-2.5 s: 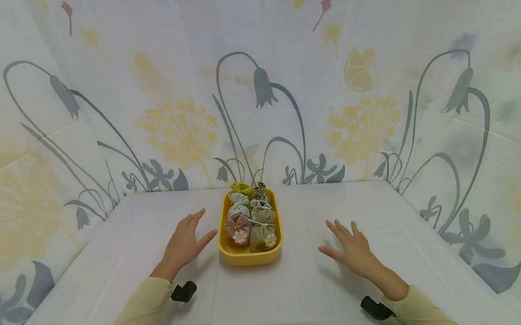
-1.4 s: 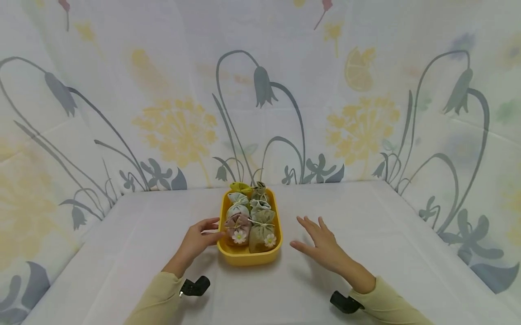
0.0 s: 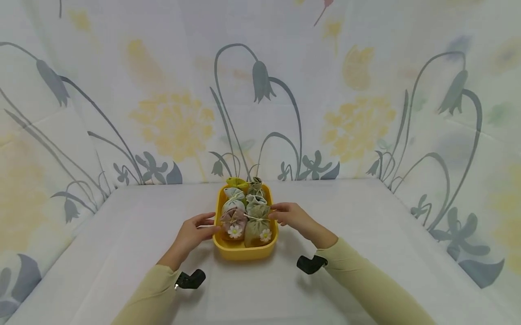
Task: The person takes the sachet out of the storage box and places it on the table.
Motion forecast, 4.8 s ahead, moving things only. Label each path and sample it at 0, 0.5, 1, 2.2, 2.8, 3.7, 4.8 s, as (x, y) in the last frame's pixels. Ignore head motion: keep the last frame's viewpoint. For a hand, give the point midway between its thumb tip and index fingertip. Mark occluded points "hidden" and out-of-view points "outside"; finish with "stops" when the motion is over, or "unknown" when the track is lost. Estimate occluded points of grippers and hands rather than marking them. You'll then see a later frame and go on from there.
khaki green sachet with daisy: (258, 227) (258, 229) (258, 231) (290, 233) (310, 225) (303, 205) (295, 197)
right hand: (271, 211) (261, 220) (261, 214) (292, 209) (314, 202) (308, 185) (301, 181)

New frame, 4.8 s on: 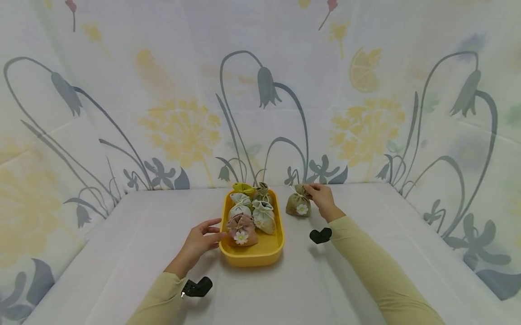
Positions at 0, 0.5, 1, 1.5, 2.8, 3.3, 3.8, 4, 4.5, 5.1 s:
pale mint sachet with daisy: (264, 218) (264, 218) (264, 218) (264, 218) (264, 218) (263, 218) (264, 219) (265, 219) (268, 222) (288, 225)
right hand: (307, 185) (315, 192) (310, 202) (300, 206) (268, 205) (267, 204) (268, 202) (269, 201) (274, 201) (294, 202)

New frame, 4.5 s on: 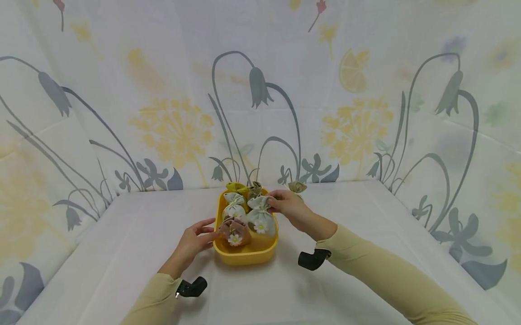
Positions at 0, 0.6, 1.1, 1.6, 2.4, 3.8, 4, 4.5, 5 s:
pale mint sachet with daisy: (261, 219) (281, 223) (309, 208) (322, 200) (317, 203) stops
right hand: (267, 200) (287, 200) (318, 187) (330, 181) (324, 185) (330, 204) (327, 207) (320, 212) (306, 213)

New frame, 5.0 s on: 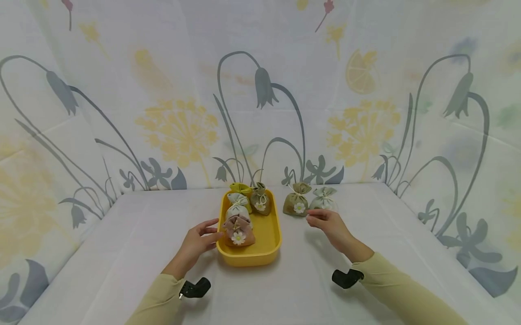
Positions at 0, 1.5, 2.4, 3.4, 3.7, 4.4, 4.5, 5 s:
olive green sachet with daisy: (260, 200) (260, 200) (260, 200) (259, 201) (259, 202) (260, 203) (261, 205) (265, 214)
right hand: (310, 214) (283, 192) (270, 187) (262, 188) (263, 188) (267, 188) (267, 189) (273, 195)

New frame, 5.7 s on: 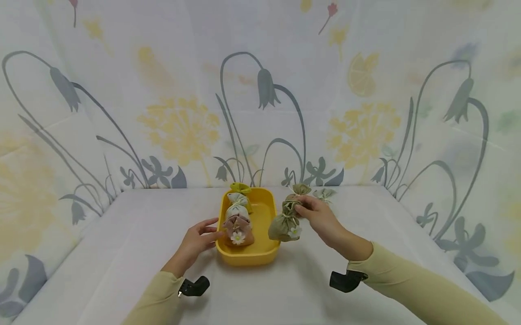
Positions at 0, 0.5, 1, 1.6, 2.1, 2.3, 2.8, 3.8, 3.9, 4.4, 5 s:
olive green sachet with daisy: (285, 225) (300, 221) (297, 217) stops
right hand: (296, 204) (312, 200) (308, 198) (316, 203) (320, 214) (318, 218) (308, 222) (281, 223) (279, 223) (266, 218) (246, 214)

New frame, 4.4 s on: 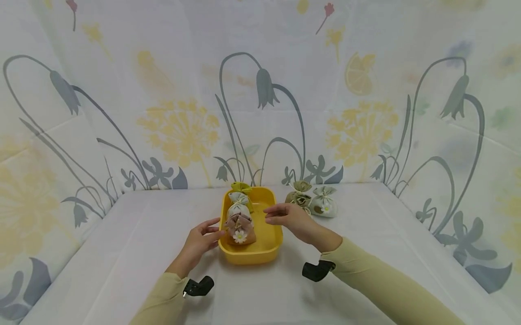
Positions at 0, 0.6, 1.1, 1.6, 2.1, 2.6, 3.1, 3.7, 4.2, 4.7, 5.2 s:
pink sachet with daisy: (240, 229) (240, 229) (240, 230) (240, 232) (240, 238) (252, 239) (271, 243) (298, 241) (322, 231) (329, 215) (325, 218)
right hand: (267, 217) (248, 213) (240, 218) (244, 214) (245, 218) (259, 219) (279, 222) (308, 221) (331, 212) (338, 199) (335, 202)

